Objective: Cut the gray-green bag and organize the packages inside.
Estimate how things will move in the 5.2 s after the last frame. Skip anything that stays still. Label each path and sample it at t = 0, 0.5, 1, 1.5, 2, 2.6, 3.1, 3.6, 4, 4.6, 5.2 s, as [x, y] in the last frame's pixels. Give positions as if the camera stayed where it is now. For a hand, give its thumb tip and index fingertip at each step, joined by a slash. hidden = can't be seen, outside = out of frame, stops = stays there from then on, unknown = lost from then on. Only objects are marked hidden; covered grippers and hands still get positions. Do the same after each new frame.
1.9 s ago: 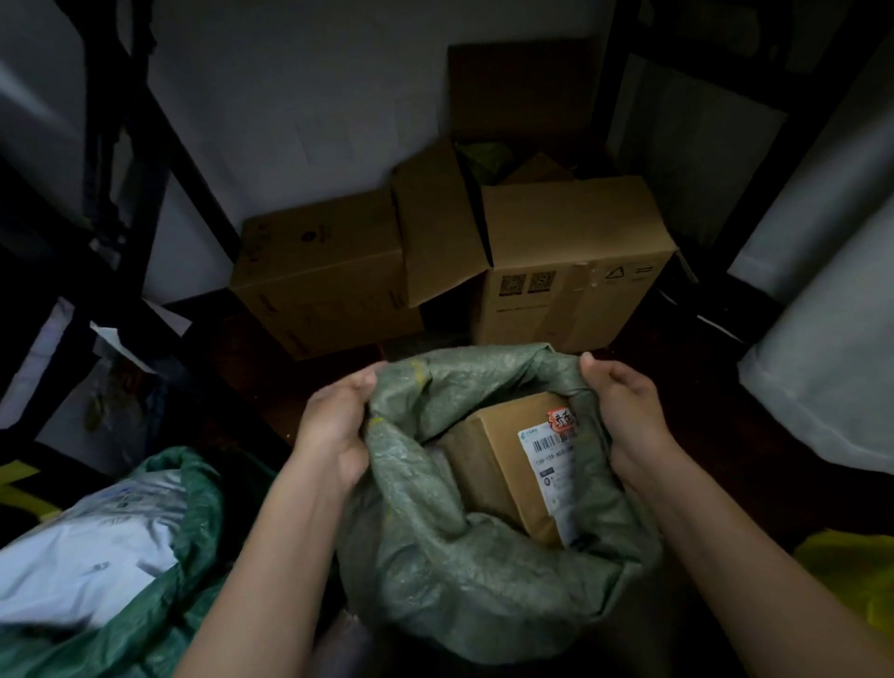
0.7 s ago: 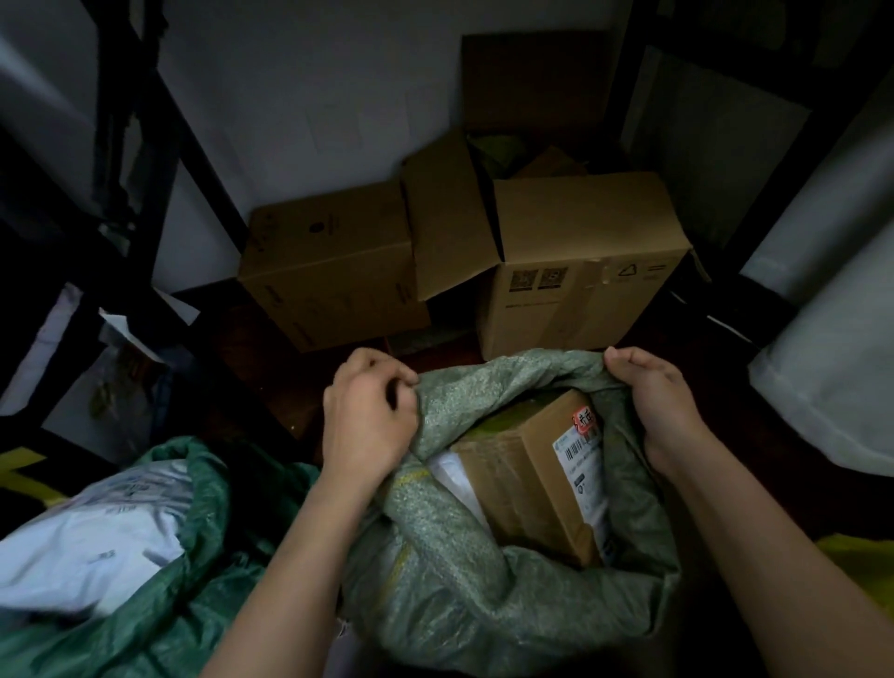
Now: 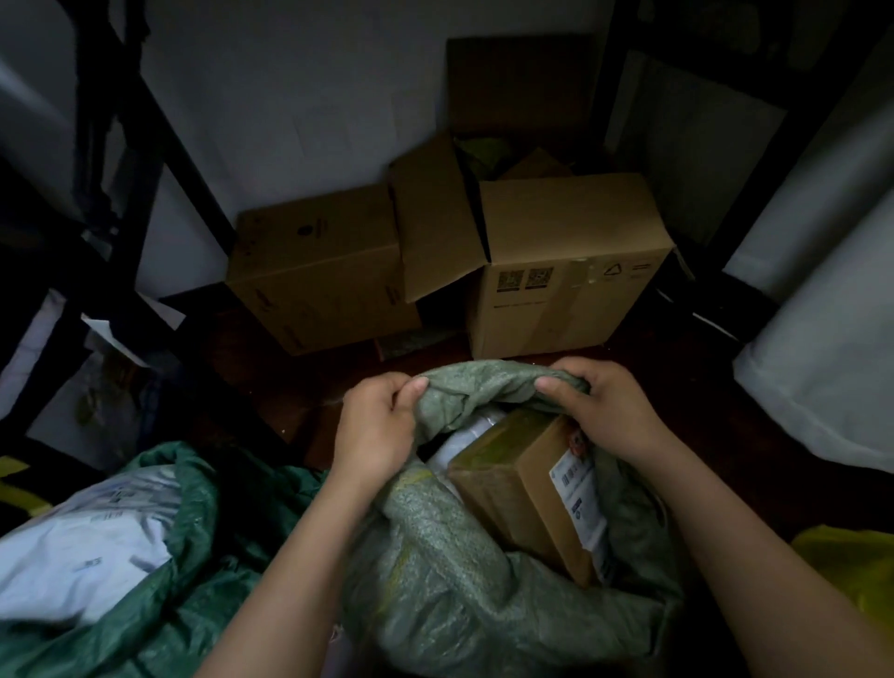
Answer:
gray-green woven sack with packages: [506, 520] [501, 525] [502, 528] [504, 526] [487, 523] [518, 515] [524, 514] [521, 519] [531, 515] [537, 507] [523, 523]
left hand: [420, 374]/[415, 415] [445, 384]/[434, 382] [422, 405]/[432, 408] [444, 387]/[437, 383] [451, 412]/[424, 395] [408, 385]/[434, 383] [459, 376]/[439, 362] [447, 388]/[432, 366] [402, 400]/[416, 401] [444, 389]/[439, 386] [424, 395]/[428, 390]
right hand: [535, 378]/[534, 391] [556, 364]/[547, 383] [510, 388]/[504, 365] [539, 366]/[529, 397] [579, 386]/[559, 394] [542, 395]/[544, 410] [555, 386]/[542, 346] [517, 411]/[511, 366] [576, 362]/[563, 366] [538, 392]/[547, 366] [547, 388]/[527, 382]

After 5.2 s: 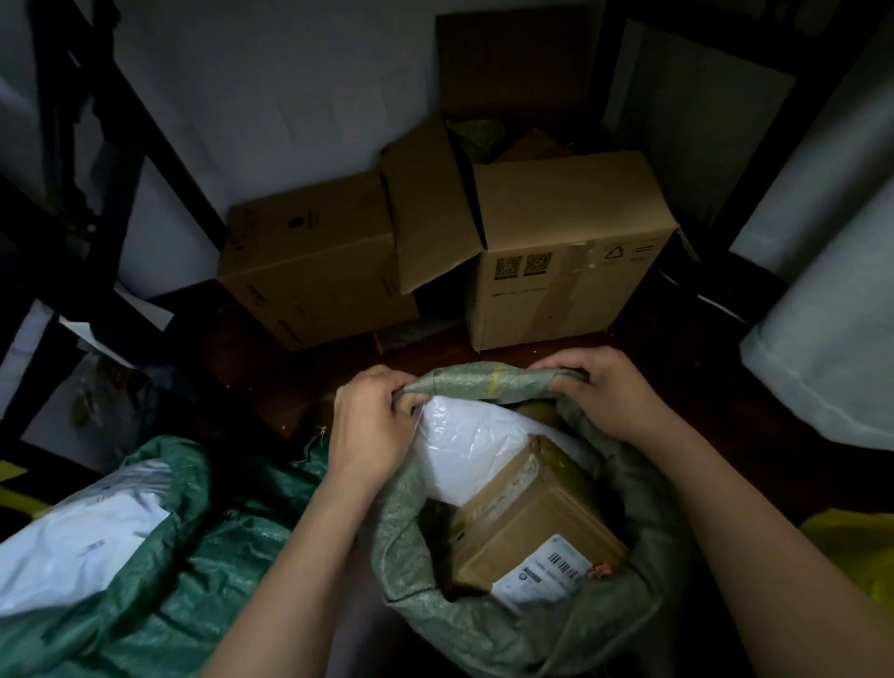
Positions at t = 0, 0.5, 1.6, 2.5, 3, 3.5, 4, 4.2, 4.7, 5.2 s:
gray-green woven sack with packages: [524, 517] [520, 527] [469, 516] [494, 518] [486, 520] [483, 529] [474, 531] [488, 523] [492, 533] [477, 495]
left hand: [419, 389]/[423, 384] [412, 398]/[426, 399] [430, 411]/[407, 376] [395, 370]/[424, 387] [400, 367]/[428, 385] [403, 381]/[390, 391] [382, 397]/[390, 407] [397, 397]/[406, 402] [433, 384]/[440, 380] [364, 390]/[379, 409]
right hand: [546, 378]/[525, 372] [542, 383]/[522, 379] [550, 382]/[532, 392] [545, 377]/[521, 377] [510, 414]/[534, 394] [535, 378]/[526, 397] [546, 393]/[534, 401] [550, 361]/[551, 357] [522, 386]/[543, 417] [546, 388]/[546, 405]

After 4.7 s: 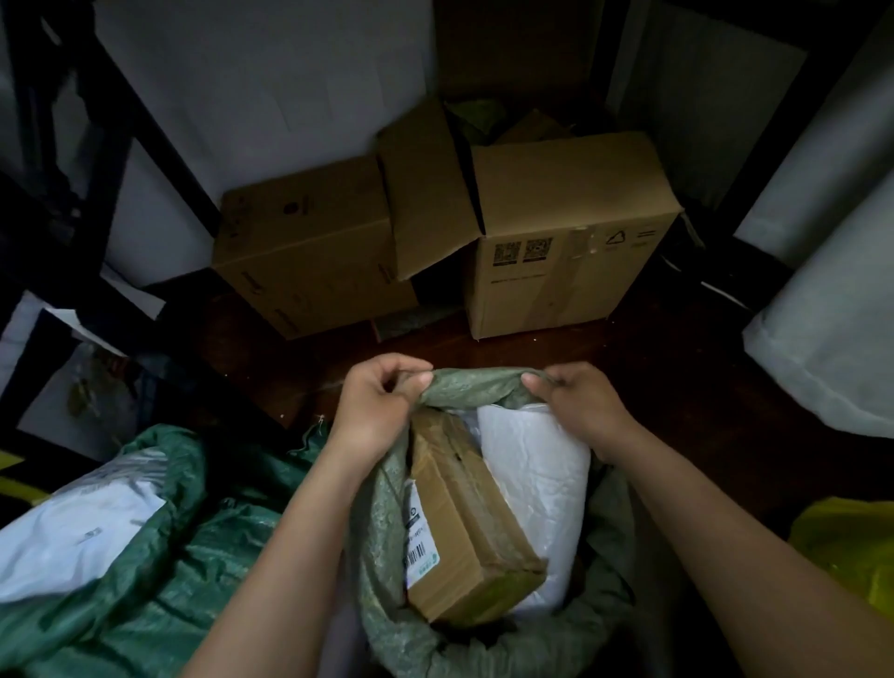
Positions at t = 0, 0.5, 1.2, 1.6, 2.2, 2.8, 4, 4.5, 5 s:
gray-green woven sack with packages: [489, 521] [473, 484] [472, 489] [471, 491] [508, 484] [495, 517] [504, 525] stops
left hand: [428, 372]/[436, 368] [359, 378]/[374, 397] [420, 398]/[409, 394] [403, 397]/[387, 377] [387, 367]/[414, 387] [406, 363]/[415, 378] [383, 400]/[397, 395] [402, 405]/[397, 385] [385, 411]/[408, 415]
right hand: [520, 374]/[541, 405] [544, 376]/[544, 393] [498, 388]/[490, 337] [523, 357]/[512, 383] [572, 355]/[567, 358] [524, 356]/[523, 369] [526, 370]/[518, 357] [530, 377]/[522, 388] [548, 379]/[553, 393]

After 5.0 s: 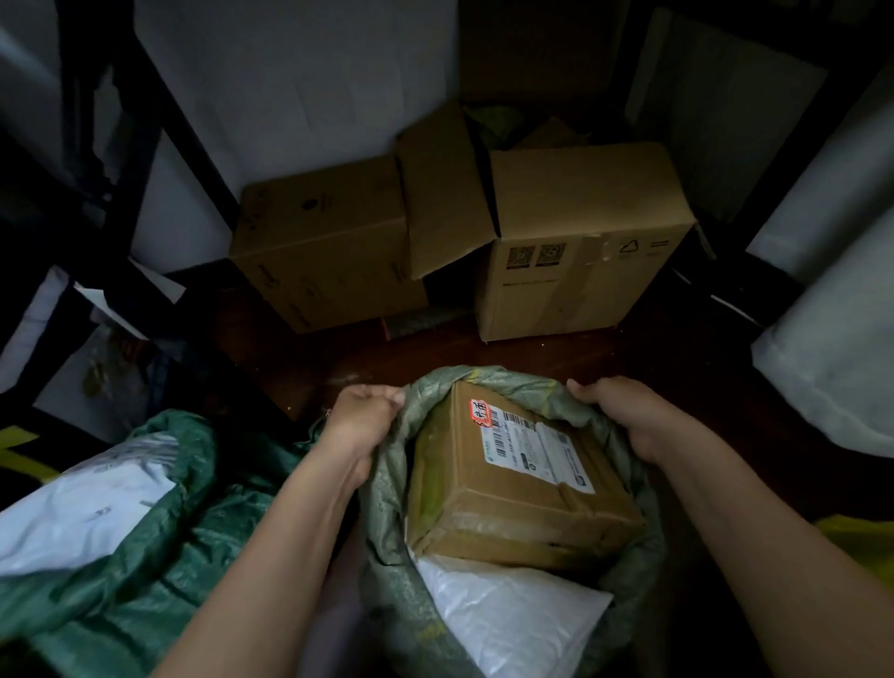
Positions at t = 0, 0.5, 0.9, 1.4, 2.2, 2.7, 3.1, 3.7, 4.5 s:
gray-green woven sack with packages: [508, 520] [495, 527] [489, 530] [487, 515] [475, 461] [495, 449] [468, 464] [485, 438] [481, 385]
left hand: [396, 405]/[419, 410] [404, 406]/[433, 404] [423, 398]/[408, 391] [376, 397]/[387, 406] [366, 423]/[366, 420] [390, 411]/[394, 426] [338, 397]/[336, 410] [371, 410]/[381, 411] [379, 378]/[392, 371]
right hand: [558, 382]/[562, 396] [501, 401]/[486, 367] [525, 376]/[528, 411] [550, 379]/[543, 402] [575, 372]/[567, 381] [600, 355]/[591, 366] [606, 341]/[598, 357] [603, 393]/[597, 392] [593, 313]/[599, 293]

